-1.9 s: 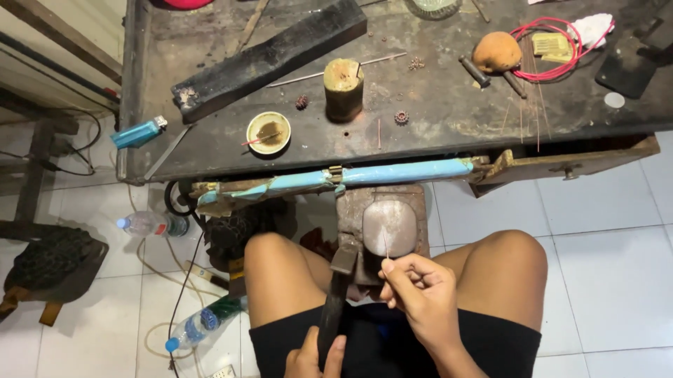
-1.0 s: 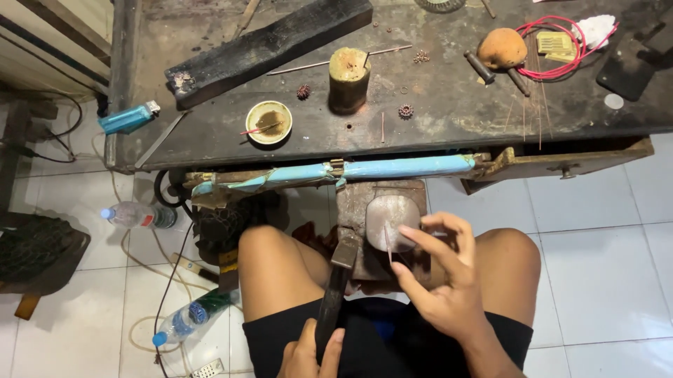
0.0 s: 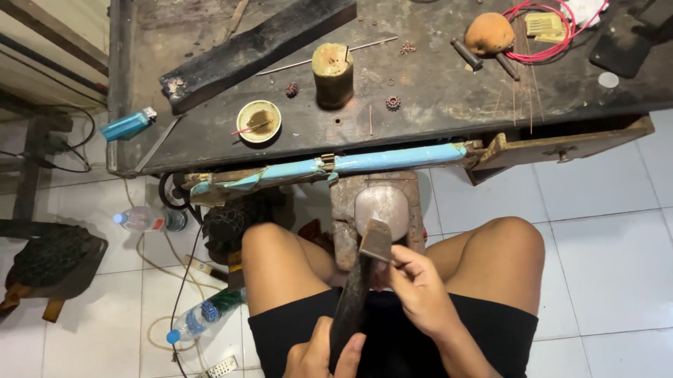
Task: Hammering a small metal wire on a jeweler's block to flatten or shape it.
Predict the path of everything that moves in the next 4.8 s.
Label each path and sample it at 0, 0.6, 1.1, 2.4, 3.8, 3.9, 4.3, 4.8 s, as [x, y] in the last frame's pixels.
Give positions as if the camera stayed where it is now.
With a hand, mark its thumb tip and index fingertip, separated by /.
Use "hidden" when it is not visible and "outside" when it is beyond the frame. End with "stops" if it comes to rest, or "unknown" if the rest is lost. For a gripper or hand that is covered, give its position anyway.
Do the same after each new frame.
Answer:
dark-handled metal hammer: [356, 288] [308, 290] [334, 313] [340, 308] [331, 294] [331, 295] [318, 302] [341, 306]
short thin metal wire: [371, 256] [360, 265] hidden hidden [377, 237] [378, 238] [372, 255] hidden
left hand: [357, 334]/[347, 345] [315, 343]/[319, 349] [335, 361]/[328, 371] [341, 357]/[331, 375] [334, 335]/[319, 323] [335, 336]/[319, 323] [323, 345]/[320, 360] [342, 356]/[335, 358]
right hand: [378, 261]/[364, 263] [358, 282]/[351, 290] [358, 274]/[352, 297] [361, 276]/[363, 299] [378, 260]/[370, 262] [374, 265]/[375, 260] [372, 272]/[367, 283] [363, 281]/[354, 294]

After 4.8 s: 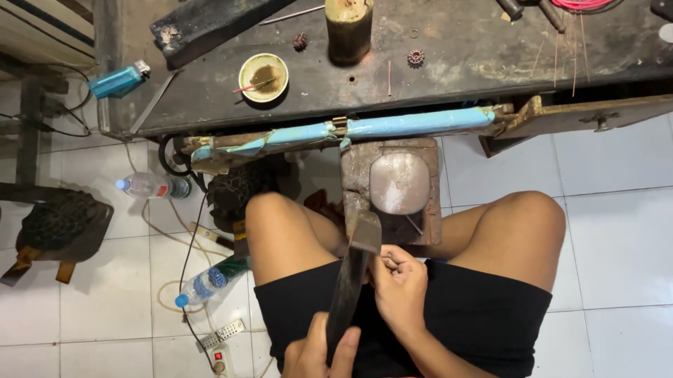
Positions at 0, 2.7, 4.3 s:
dark-handled metal hammer: [350, 278] [339, 260] [378, 234]
left hand: [351, 328]/[343, 330] [338, 312]/[334, 303] [369, 299]/[370, 311]
right hand: [373, 253]/[364, 266] [402, 217]/[409, 217] [401, 207]/[427, 226]

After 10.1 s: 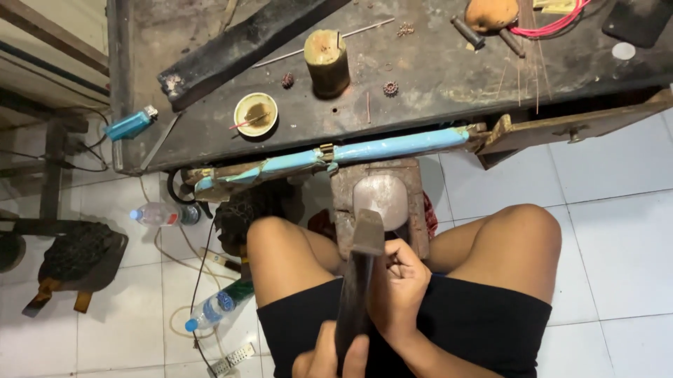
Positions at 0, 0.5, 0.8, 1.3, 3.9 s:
dark-handled metal hammer: hidden [359, 278] [362, 275] [361, 278] [357, 255]
right hand: [373, 244]/[375, 272] [376, 248]/[379, 271] [375, 244]/[378, 271] [377, 241]/[380, 270] [380, 228]/[387, 263]

